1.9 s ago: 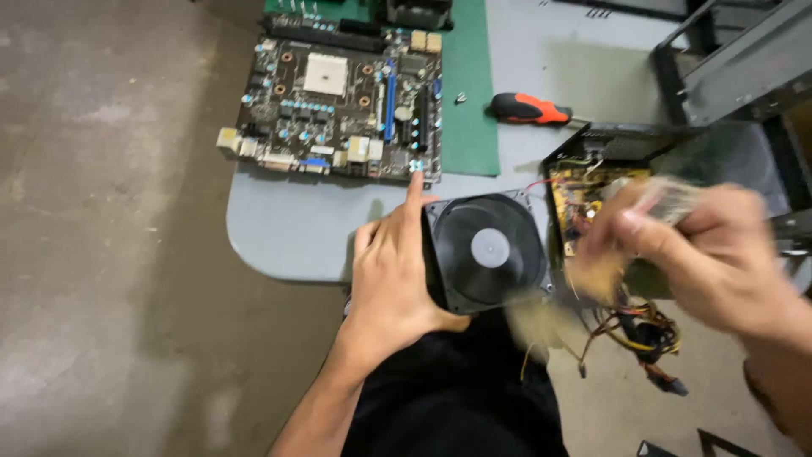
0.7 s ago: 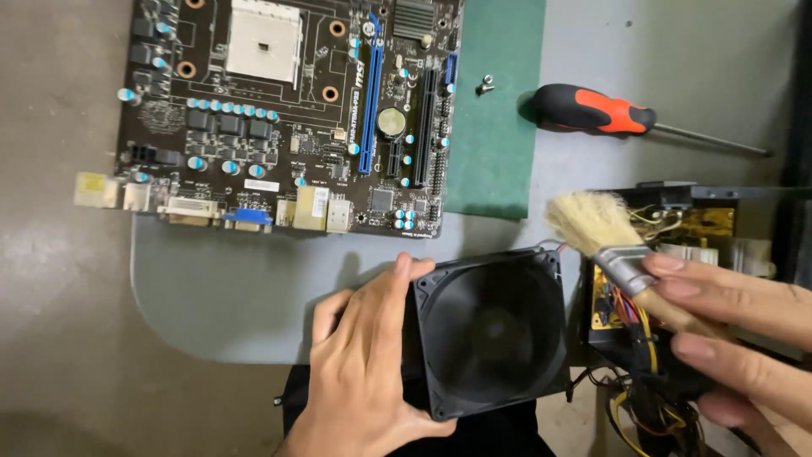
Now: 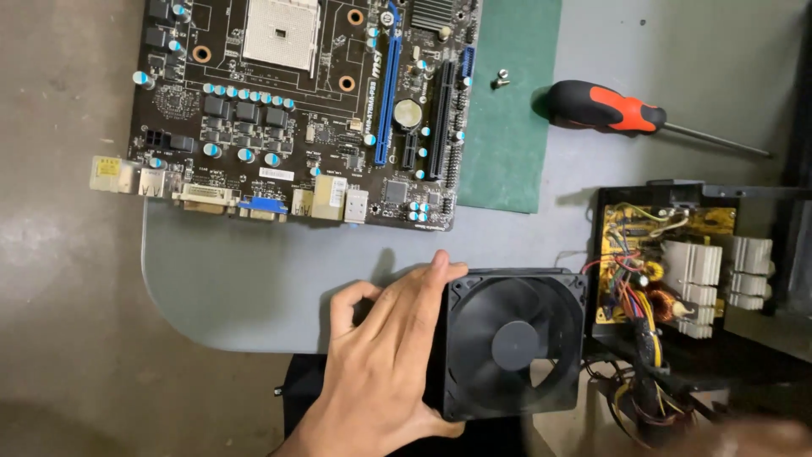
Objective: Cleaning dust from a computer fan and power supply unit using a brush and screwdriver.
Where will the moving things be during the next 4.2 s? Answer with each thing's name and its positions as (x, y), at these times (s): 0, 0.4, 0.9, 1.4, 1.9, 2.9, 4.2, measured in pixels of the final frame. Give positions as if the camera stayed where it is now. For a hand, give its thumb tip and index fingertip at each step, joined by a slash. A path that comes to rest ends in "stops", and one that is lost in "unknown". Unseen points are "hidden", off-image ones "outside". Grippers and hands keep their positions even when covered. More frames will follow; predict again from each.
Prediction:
black square cooling fan: (515, 345) (527, 359) (515, 373) (502, 396) (525, 406) outside (642, 388)
wooden paintbrush with green handle tip: (591, 372) outside outside outside outside outside outside
left hand: (513, 428)/(434, 258) (477, 398)/(440, 264) (491, 449)/(421, 275) (477, 454)/(428, 295) (470, 452)/(439, 315) outside/(799, 444) (708, 350)/(710, 340)

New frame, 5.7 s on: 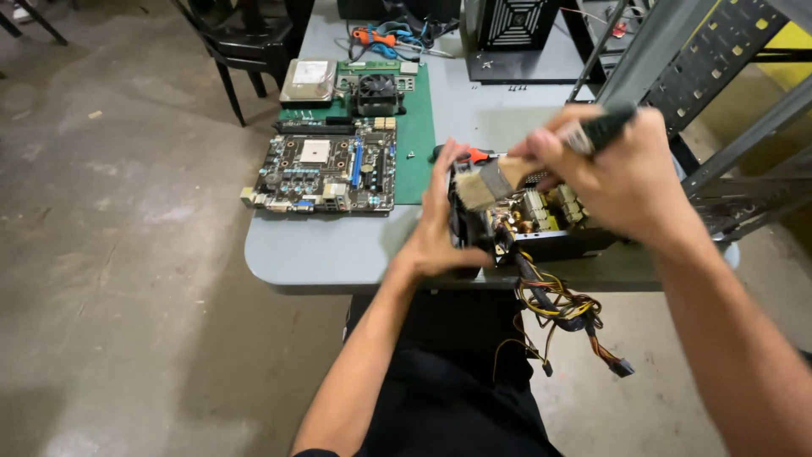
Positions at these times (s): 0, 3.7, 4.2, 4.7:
black square cooling fan: (469, 218) hidden (493, 199) (477, 199)
wooden paintbrush with green handle tip: (539, 159) hidden hidden (497, 147)
left hand: (490, 237)/(459, 145) (482, 217)/(490, 210) (498, 230)/(505, 189) (507, 227)/(492, 178)

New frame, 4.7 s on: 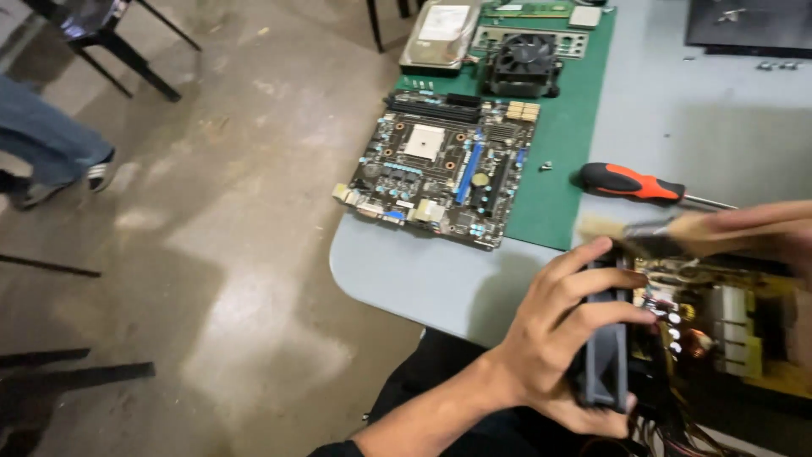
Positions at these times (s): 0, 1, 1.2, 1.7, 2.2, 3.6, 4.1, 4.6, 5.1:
black square cooling fan: (605, 343) (601, 316) (595, 329) (607, 320) (608, 322) (498, 278) (497, 265) (490, 263) (485, 272)
wooden paintbrush with green handle tip: (679, 234) (608, 262) (559, 276) (603, 247) (619, 237) outside (683, 299) (664, 317) (811, 430)
left hand: (638, 421)/(645, 315) (631, 392)/(659, 387) (643, 384)/(652, 388) (639, 390)/(648, 393) (647, 390)/(645, 396) (453, 310)/(445, 273) (450, 296)/(444, 266) stops
right hand: (785, 221)/(711, 238) (599, 264)/(634, 218) (542, 282)/(559, 243) (581, 252)/(597, 213) (598, 256)/(612, 208) outside (665, 321)/(686, 282) (663, 340)/(714, 351) (710, 393)/(756, 427)

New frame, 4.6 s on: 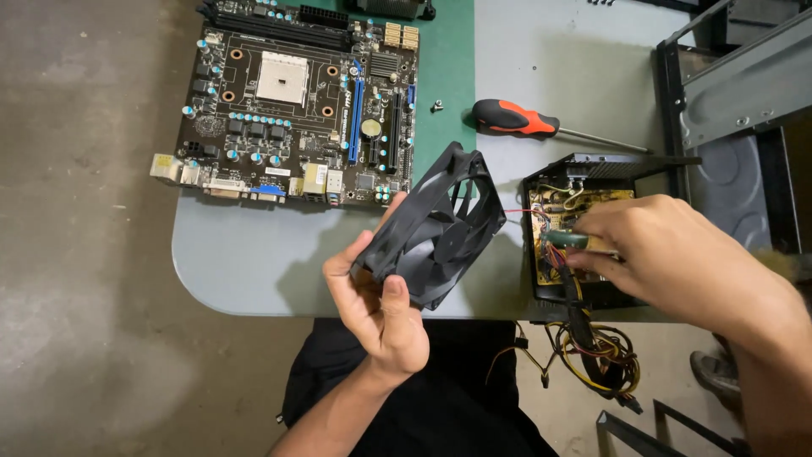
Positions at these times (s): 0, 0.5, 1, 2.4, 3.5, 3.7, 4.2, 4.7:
black square cooling fan: (433, 228) (434, 242) (435, 258) (458, 266) (501, 307) (502, 313) (513, 329) (496, 335)
wooden paintbrush with green handle tip: (567, 240) (739, 321) outside (568, 413) hidden hidden hidden hidden
left hand: (393, 277)/(373, 240) (395, 285)/(375, 245) (379, 272)/(369, 219) (415, 269)/(404, 221) (486, 296)/(466, 240) (468, 295)/(447, 234) (490, 344)/(445, 234) (514, 395)/(475, 202)
right hand: (570, 260)/(608, 260) (663, 312)/(688, 326) outside (555, 425)/(543, 412) (470, 368)/(533, 335) (478, 384)/(522, 374) (509, 398)/(535, 397) (466, 409)/(536, 337)

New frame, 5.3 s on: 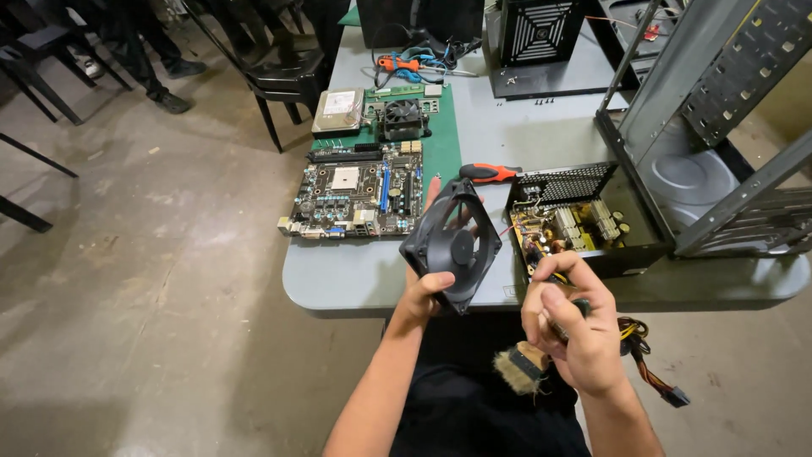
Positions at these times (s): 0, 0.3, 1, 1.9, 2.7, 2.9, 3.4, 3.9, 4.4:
black square cooling fan: (454, 246) (451, 243) (476, 236) (495, 255) (489, 276) (493, 274) (493, 271) (498, 271) (506, 281)
wooden paintbrush with green handle tip: (546, 345) (559, 339) (644, 257) (569, 224) (473, 237) (481, 230) (504, 215) (496, 234) (468, 254)
left hand: (453, 269)/(433, 178) (453, 267)/(434, 180) (498, 297)/(474, 181) (512, 326)/(460, 180) (514, 327)/(419, 201) (514, 326)/(422, 201) (519, 329)/(427, 203) (523, 327)/(435, 203) (519, 322)/(437, 202)
right hand: (546, 288)/(540, 282) (585, 302)/(549, 300) (754, 322)/(713, 275) (588, 198)/(611, 197) (459, 240)/(452, 226) (469, 229)/(457, 210) (490, 209)/(494, 194) (476, 228)/(479, 220) (448, 252)/(453, 238)

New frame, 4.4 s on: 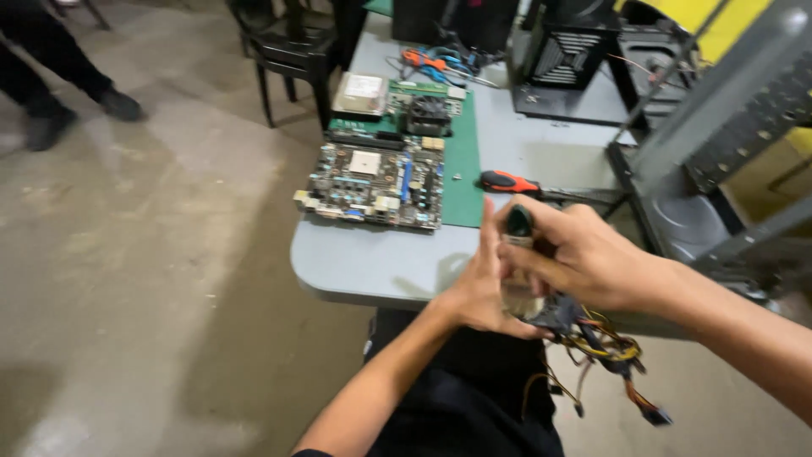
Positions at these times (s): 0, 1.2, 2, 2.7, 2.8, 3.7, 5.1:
black square cooling fan: (539, 292) (531, 284) (520, 275) (532, 281) (526, 267) (480, 270) (473, 262)
wooden paintbrush with green handle tip: (520, 260) (537, 265) (566, 269) (530, 237) (564, 228) (606, 445) (481, 242)
orange and black screwdriver: (530, 188) (530, 188) (530, 188) (530, 188) (530, 188) (530, 188) (566, 100)
left hand: (544, 334)/(480, 206) (547, 336)/(490, 196) (511, 341)/(506, 202) (542, 316)/(489, 189) (539, 301)/(472, 191) (488, 312)/(453, 237) (475, 278)/(462, 218)
right hand: (501, 256)/(506, 243) (527, 260)/(518, 246) (587, 293)/(549, 292) (512, 244)/(525, 260) (539, 224)/(535, 239) (595, 454)/outside (581, 117)/(578, 103)

